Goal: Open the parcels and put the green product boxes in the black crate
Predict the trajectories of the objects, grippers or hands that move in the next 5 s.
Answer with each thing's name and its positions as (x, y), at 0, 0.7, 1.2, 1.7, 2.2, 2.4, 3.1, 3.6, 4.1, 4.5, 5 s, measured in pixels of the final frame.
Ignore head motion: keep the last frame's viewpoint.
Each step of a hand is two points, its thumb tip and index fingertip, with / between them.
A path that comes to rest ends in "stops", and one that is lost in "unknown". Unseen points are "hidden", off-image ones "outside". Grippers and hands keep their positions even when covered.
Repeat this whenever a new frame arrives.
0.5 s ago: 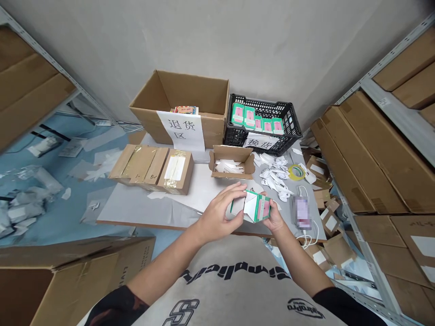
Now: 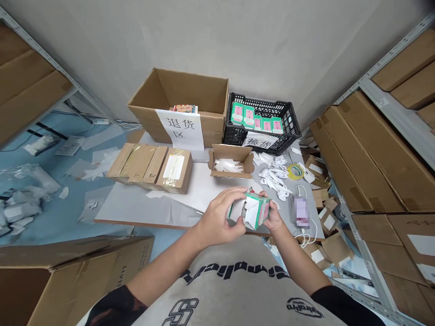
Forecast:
green and pink product box: (253, 210) (253, 213) (257, 211) (255, 209) (256, 208) (255, 207) (254, 210) (252, 213) (250, 219) (252, 219) (251, 215)
left hand: (239, 220)/(249, 200) (242, 230)/(254, 208) (239, 221)/(256, 209) (243, 226)/(256, 210) (243, 226)/(253, 220) (243, 225)/(253, 220) (239, 217)/(249, 203) (243, 211)/(248, 199) (245, 211)/(248, 209) (247, 215)/(249, 207) (246, 213)/(251, 202)

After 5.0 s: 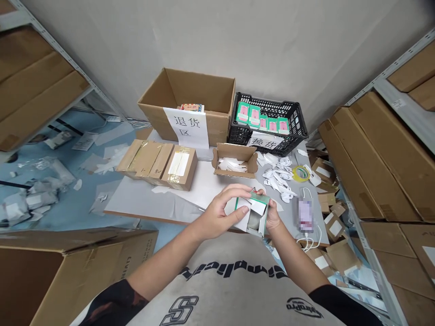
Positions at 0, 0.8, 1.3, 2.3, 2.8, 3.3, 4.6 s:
green and pink product box: (251, 214) (249, 211) (252, 212) (254, 226) (248, 213) (244, 199) (251, 192)
left hand: (246, 210)/(251, 200) (247, 218)/(255, 207) (248, 219)/(261, 216) (252, 244)/(261, 230) (251, 229)/(260, 205) (250, 219)/(262, 197) (239, 202)/(244, 184)
right hand: (270, 200)/(260, 195) (267, 199)/(259, 195) (267, 199)/(257, 194) (259, 205)/(249, 207) (258, 199)/(247, 199) unknown

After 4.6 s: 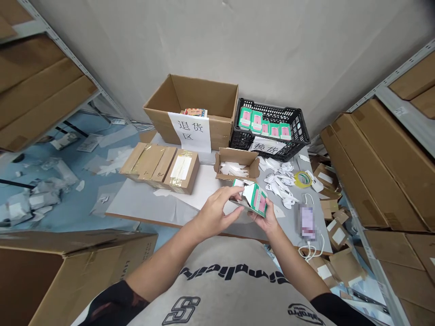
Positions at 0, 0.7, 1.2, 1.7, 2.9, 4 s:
green and pink product box: (253, 197) (249, 214) (253, 217) (252, 218) (247, 223) (243, 221)
left hand: (241, 208)/(246, 190) (250, 234)/(256, 204) (257, 235)/(260, 218) (253, 231)/(259, 219) (245, 232)/(243, 227) (240, 231)/(243, 222)
right hand: (264, 197)/(257, 195) (266, 203)/(259, 201) (264, 204)/(257, 201) (263, 205)/(254, 203) (259, 208)/(251, 205) (256, 210)/(248, 210)

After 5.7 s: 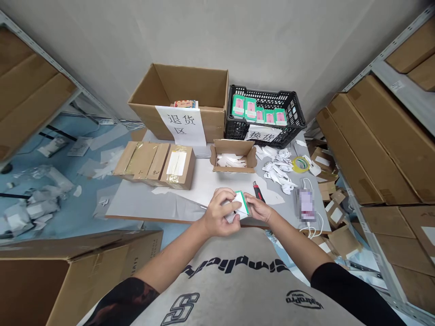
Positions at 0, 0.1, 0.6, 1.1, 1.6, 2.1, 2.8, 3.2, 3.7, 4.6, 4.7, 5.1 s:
left hand: (236, 215)/(244, 207) (236, 214)/(242, 206) (223, 209)/(228, 207) (225, 209)/(227, 207) (219, 204)/(220, 195) (216, 198)/(217, 191) (218, 200)/(217, 202) (217, 206)/(218, 206) (215, 207)/(212, 204) (215, 206)/(214, 204) (214, 207)/(214, 205) (218, 212)/(216, 206)
right hand: (246, 200)/(243, 200) (245, 199)/(243, 200) (248, 223)/(237, 198) (243, 213)/(239, 197) (245, 207)/(240, 193) (246, 202)/(241, 190) (253, 201)/(245, 190) (255, 202)/(245, 192) (252, 204)/(244, 192) stops

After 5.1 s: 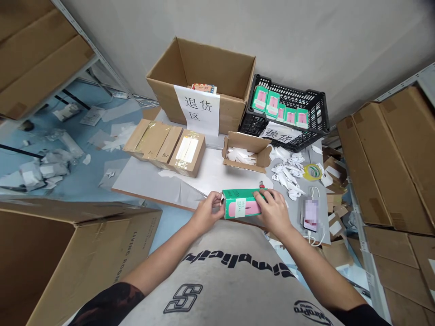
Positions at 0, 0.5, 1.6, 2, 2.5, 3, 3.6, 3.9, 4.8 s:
green and pink product box: (243, 204) (242, 203) (223, 192) (243, 182) (288, 146) (304, 104) (282, 108) stops
left hand: (224, 207)/(223, 200) (221, 201)/(225, 193) (216, 185)/(216, 178) (232, 173)/(234, 173) (274, 154)/(269, 129) (296, 114)/(287, 103) (285, 115)/(284, 115) (282, 118)/(284, 117) (208, 177)/(214, 168)
right hand: (261, 207)/(253, 194) (255, 208)/(253, 195) (239, 204)/(235, 183) (246, 190)/(260, 164) (307, 158)/(325, 140) (320, 99)/(322, 95) (282, 101)/(285, 96) (282, 103)/(286, 96) (239, 178)/(242, 166)

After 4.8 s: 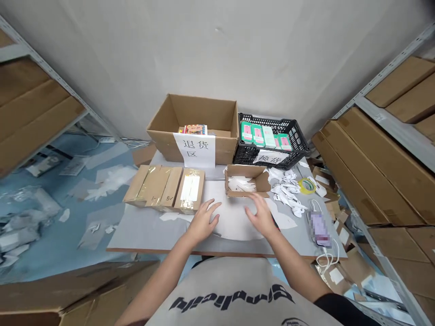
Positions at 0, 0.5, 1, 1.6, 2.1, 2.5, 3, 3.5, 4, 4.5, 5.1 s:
small open cardboard box with white packing: (247, 182) (246, 183) (355, 174) hidden hidden hidden hidden hidden hidden hidden hidden
taped parcel with white label: (190, 190) (190, 190) (190, 190) (192, 188) (194, 188) (206, 189) (243, 205) (244, 204) (244, 207) (248, 214) (248, 215)
red and black utility knife: (272, 219) (272, 219) (272, 219) (272, 219) (272, 219) (272, 219) (272, 219) (271, 218) (273, 210) (254, 207) (250, 206)
left hand: (219, 213)/(222, 202) (228, 175)/(229, 178) unknown
right hand: (249, 208)/(249, 196) (270, 182)/(262, 184) (372, 194)/(366, 192) (228, 198)/(227, 192) (199, 198)/(201, 192) (211, 200)/(213, 190) (250, 214)/(253, 203) (274, 229)/(275, 223) (274, 217)/(271, 211) (255, 213)/(250, 200) (254, 216)/(248, 200)

